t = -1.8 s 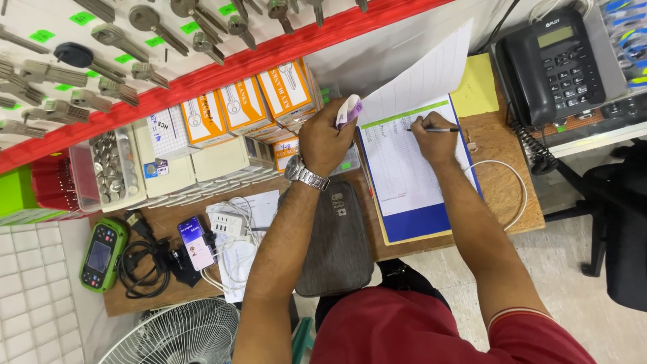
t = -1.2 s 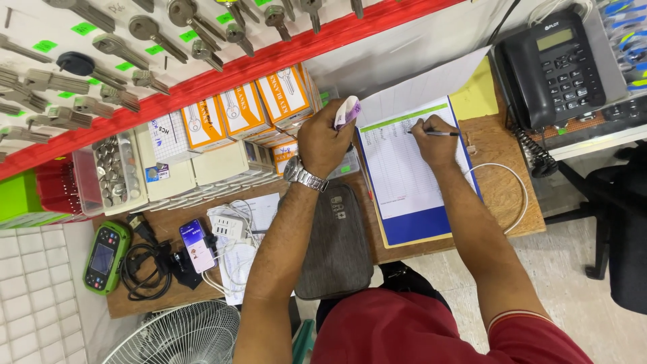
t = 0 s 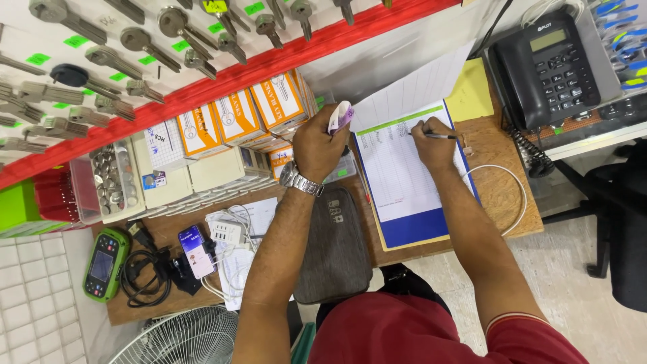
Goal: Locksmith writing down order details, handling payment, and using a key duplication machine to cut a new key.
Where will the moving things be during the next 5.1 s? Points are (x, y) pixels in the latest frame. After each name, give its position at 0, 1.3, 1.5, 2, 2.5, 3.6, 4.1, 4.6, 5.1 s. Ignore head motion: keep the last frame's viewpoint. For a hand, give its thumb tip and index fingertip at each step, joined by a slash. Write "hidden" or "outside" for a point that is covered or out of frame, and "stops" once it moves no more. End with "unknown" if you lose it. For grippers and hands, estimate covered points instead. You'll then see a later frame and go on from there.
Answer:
ballpoint pen: (435, 135) (399, 148) (395, 143) (411, 130) (412, 138) (396, 141) (390, 146) (391, 145) (402, 144)
purple banknote: (341, 117) (346, 122) (346, 124) (358, 140) (360, 152) (343, 131) (340, 127) stops
white printed log sheet: (412, 91) (413, 91) (414, 94) (419, 112) (415, 139) (403, 102) (399, 90) (393, 91) (406, 103)
left hand: (345, 118)/(344, 108) (350, 126)/(348, 113) (349, 127)/(347, 115) (357, 152)/(352, 135) (360, 173)/(356, 149) (343, 143)/(342, 124) (339, 136)/(339, 123) stops
right hand: (421, 124)/(423, 137) (377, 140)/(384, 143) (379, 134)/(384, 146) (385, 131)/(386, 132) (382, 138)/(387, 146) (380, 134)/(385, 142) (378, 137)/(382, 149) (377, 139)/(382, 150) (387, 135)/(392, 148)

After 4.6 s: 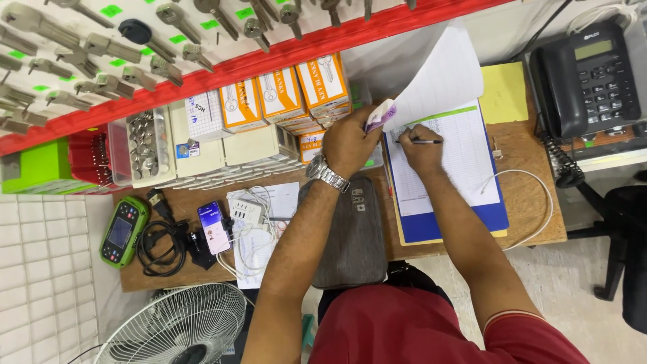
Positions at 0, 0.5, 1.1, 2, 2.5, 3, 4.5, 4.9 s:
ballpoint pen: (421, 141) (431, 141) (446, 137) (436, 141) (462, 134) (447, 138) (459, 136) (461, 138)
white printed log sheet: (441, 81) (452, 94) (444, 84) (452, 93) (443, 80) (448, 84) (455, 85) (455, 96)
right hand: (406, 133)/(411, 144) (417, 130)/(420, 144) (432, 126)/(432, 138) (424, 129)/(425, 141) (449, 123)/(449, 133) (436, 128)/(437, 141) (447, 126)/(448, 137) (447, 126)/(449, 139)

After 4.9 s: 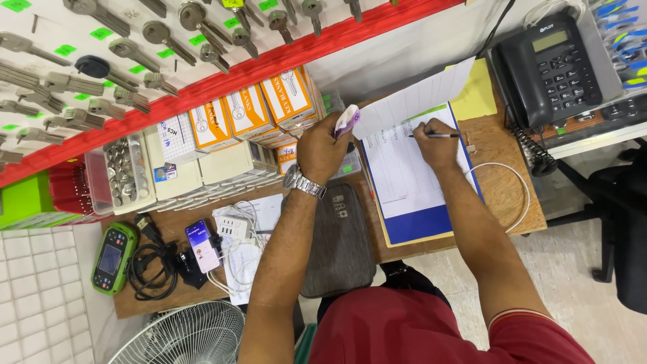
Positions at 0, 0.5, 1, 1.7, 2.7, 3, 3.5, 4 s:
ballpoint pen: (436, 135) (436, 135) (439, 134) (439, 135) (428, 167) hidden hidden hidden
purple banknote: (347, 120) (347, 120) (345, 120) (344, 121) (352, 146) (362, 192) (444, 330) outside
white printed log sheet: (414, 98) (412, 86) (411, 84) (415, 97) (413, 131) (415, 170) (443, 214) hidden
left hand: (348, 128)/(346, 120) (348, 126)/(347, 119) (348, 125)/(346, 115) (347, 126)/(346, 117) (359, 155)/(354, 145) (381, 206)/(365, 186) (455, 324)/(458, 323) outside
right hand: (422, 125)/(424, 137) (423, 125)/(426, 137) (426, 123)/(428, 135) (428, 123)/(430, 136) (415, 166)/(420, 178) (444, 226)/(440, 231) (421, 356)/(425, 355) outside

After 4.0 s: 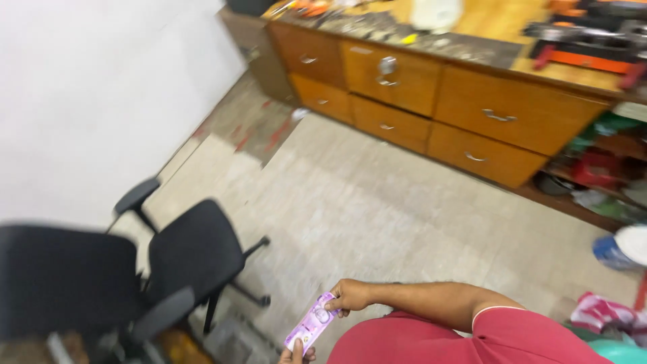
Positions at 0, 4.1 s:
purple banknote: (312, 323) outside
right hand: (327, 308)/(326, 312) outside

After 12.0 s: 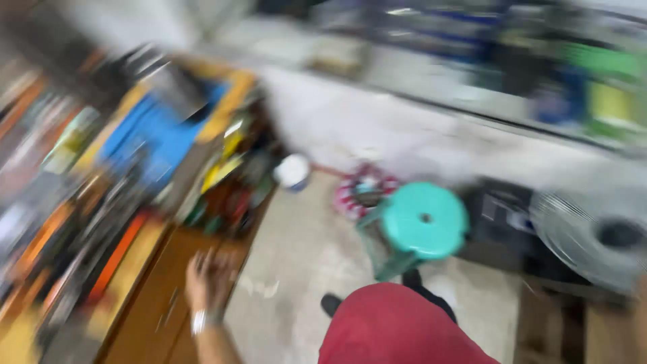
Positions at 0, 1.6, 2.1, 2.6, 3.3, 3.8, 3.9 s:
sliding glass cabinet door: (485, 66) (617, 39) (401, 57) hidden hidden hidden hidden
right hand: (624, 102)/(622, 97) outside unknown

